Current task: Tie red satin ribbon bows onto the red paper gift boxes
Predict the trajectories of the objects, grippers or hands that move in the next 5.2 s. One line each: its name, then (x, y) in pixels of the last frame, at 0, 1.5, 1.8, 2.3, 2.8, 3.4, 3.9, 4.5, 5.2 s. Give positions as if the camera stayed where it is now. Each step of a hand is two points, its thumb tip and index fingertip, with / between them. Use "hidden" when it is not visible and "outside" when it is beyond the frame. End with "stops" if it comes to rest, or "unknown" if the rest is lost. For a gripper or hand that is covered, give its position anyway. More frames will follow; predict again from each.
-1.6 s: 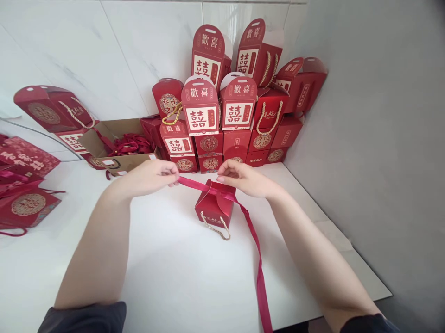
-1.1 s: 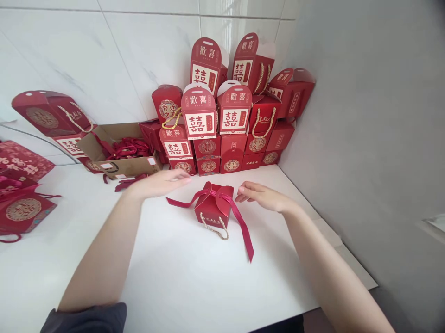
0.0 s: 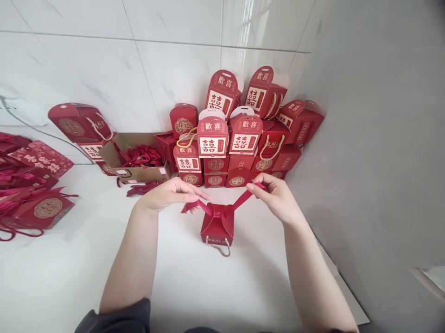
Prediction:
small red gift box with rope handles: (218, 226) (218, 226) (222, 226) (227, 235) (232, 233) (233, 233) (232, 232) (227, 238) (230, 233)
red satin ribbon: (218, 210) (228, 183) (228, 181) (231, 189) (240, 190) (243, 210) (226, 227) (213, 234) (220, 229)
left hand: (200, 198)/(199, 208) (225, 164)/(220, 155) (217, 218)/(226, 215) (226, 231)/(233, 227) (233, 230)/(236, 227) (235, 227)/(236, 227) (235, 220)/(239, 225) (235, 227)/(235, 229) (233, 225)/(235, 228)
right hand: (248, 185)/(257, 192) (230, 173)/(229, 177) (232, 170)/(233, 175) (232, 170)/(235, 176) (245, 170)/(249, 178) (273, 174)/(273, 185) (177, 268)/(177, 279) (213, 223)/(211, 224) (241, 237)/(239, 239)

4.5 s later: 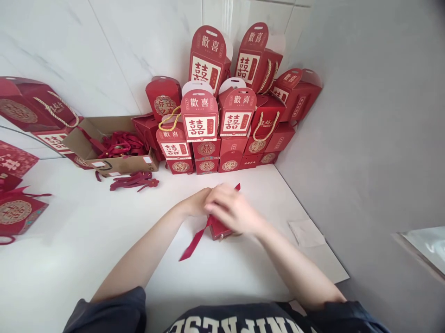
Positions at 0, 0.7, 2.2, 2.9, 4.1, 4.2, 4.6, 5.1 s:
small red gift box with rope handles: (222, 225) (225, 219) (229, 215) (227, 212) stops
red satin ribbon: (207, 224) (213, 217) (230, 218) (228, 218) (228, 216) stops
right hand: (205, 213)/(204, 214) (236, 223)/(234, 225) (237, 205)/(227, 200) (237, 208)/(228, 202) (238, 203)/(229, 189) (235, 202)/(226, 193) (239, 205)/(231, 189) (237, 198)/(234, 199)

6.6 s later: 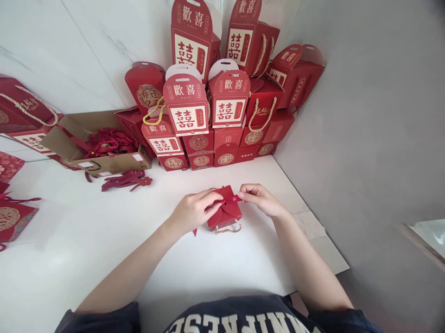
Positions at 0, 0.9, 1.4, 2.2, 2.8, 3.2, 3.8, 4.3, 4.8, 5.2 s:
small red gift box with rope handles: (224, 210) (217, 210) (216, 213) (217, 215) (217, 216) (217, 216) (216, 216) (221, 213) stops
red satin ribbon: (225, 201) (218, 206) (214, 210) (218, 207) (215, 207) (215, 207) (216, 208) (223, 208) stops
left hand: (218, 204)/(221, 202) (205, 212)/(197, 216) (191, 215)/(192, 218) (216, 210)/(220, 203) (220, 207)/(218, 207) (217, 203)/(209, 204) (217, 210)/(213, 205) (213, 201)/(218, 204) (215, 201)/(216, 204) (219, 201)/(211, 202)
right hand: (238, 194)/(245, 203) (238, 196)/(239, 211) (240, 208)/(242, 211) (233, 205)/(226, 206) (222, 201)/(219, 202) (221, 205)/(222, 204) (224, 209)/(220, 211) (226, 199)/(220, 199) (224, 202)/(218, 201) (224, 201)/(221, 202)

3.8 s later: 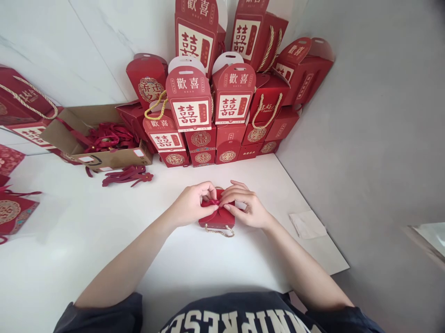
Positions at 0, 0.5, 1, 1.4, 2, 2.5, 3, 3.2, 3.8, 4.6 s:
small red gift box with rope handles: (218, 213) (222, 210) (223, 209) (222, 209) (221, 205) (223, 204) (222, 203) (222, 202) (220, 208) (219, 205)
left hand: (218, 208)/(215, 202) (215, 198)/(220, 202) (217, 198)/(218, 202) (221, 198)/(212, 199) (207, 199)/(206, 202) (205, 201)/(214, 206) (209, 198)/(216, 197) (211, 195)/(211, 198) (216, 194)/(207, 204) (209, 192)/(199, 202)
right hand: (226, 206)/(222, 208) (228, 196)/(222, 196) (225, 200)/(219, 198) (226, 199)/(222, 200) (241, 197)/(238, 198) (236, 202)/(229, 197) (235, 198)/(232, 197) (236, 197)/(235, 199) (234, 198)/(237, 207) (239, 192)/(236, 196)

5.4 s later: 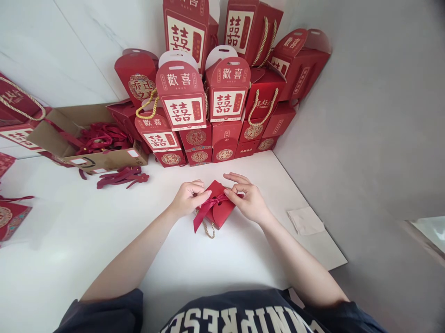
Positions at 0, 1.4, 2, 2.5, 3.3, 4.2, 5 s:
small red gift box with rope handles: (216, 205) (220, 212) (219, 215) (220, 217) (223, 216) (220, 215) (225, 216)
red satin ribbon: (213, 202) (220, 207) (219, 211) (217, 213) (220, 211) (225, 208) (226, 213)
left hand: (212, 192)/(194, 204) (216, 211)/(203, 204) (206, 235)/(194, 240) (197, 239)/(189, 232) (214, 203)/(203, 212) (221, 210)/(198, 207) (224, 212)/(204, 210)
right hand: (225, 191)/(235, 203) (247, 195)/(243, 194) (231, 200)/(240, 211) (228, 198)/(234, 207) (247, 235)/(257, 249) (237, 240)/(232, 241) (241, 241)/(245, 250)

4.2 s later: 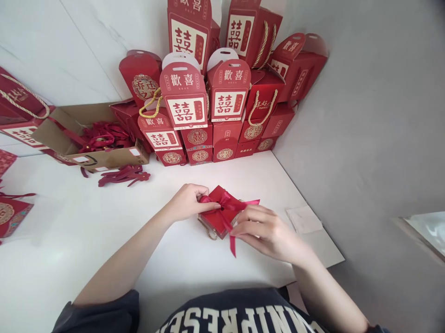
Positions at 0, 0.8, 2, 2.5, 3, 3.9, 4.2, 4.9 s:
left hand: (222, 207)/(199, 204) (225, 209)/(205, 207) (216, 210)/(202, 211) (211, 201)/(198, 209) (211, 199)/(198, 207) (220, 199)/(201, 204) (223, 203)/(203, 206) (212, 191)/(206, 193)
right hand: (237, 235)/(233, 237) (241, 237)/(245, 246) (232, 200)/(238, 208) (236, 197)/(240, 205) (243, 188)/(237, 185) (223, 246)/(223, 250) (239, 214)/(242, 205) (246, 235)/(241, 224)

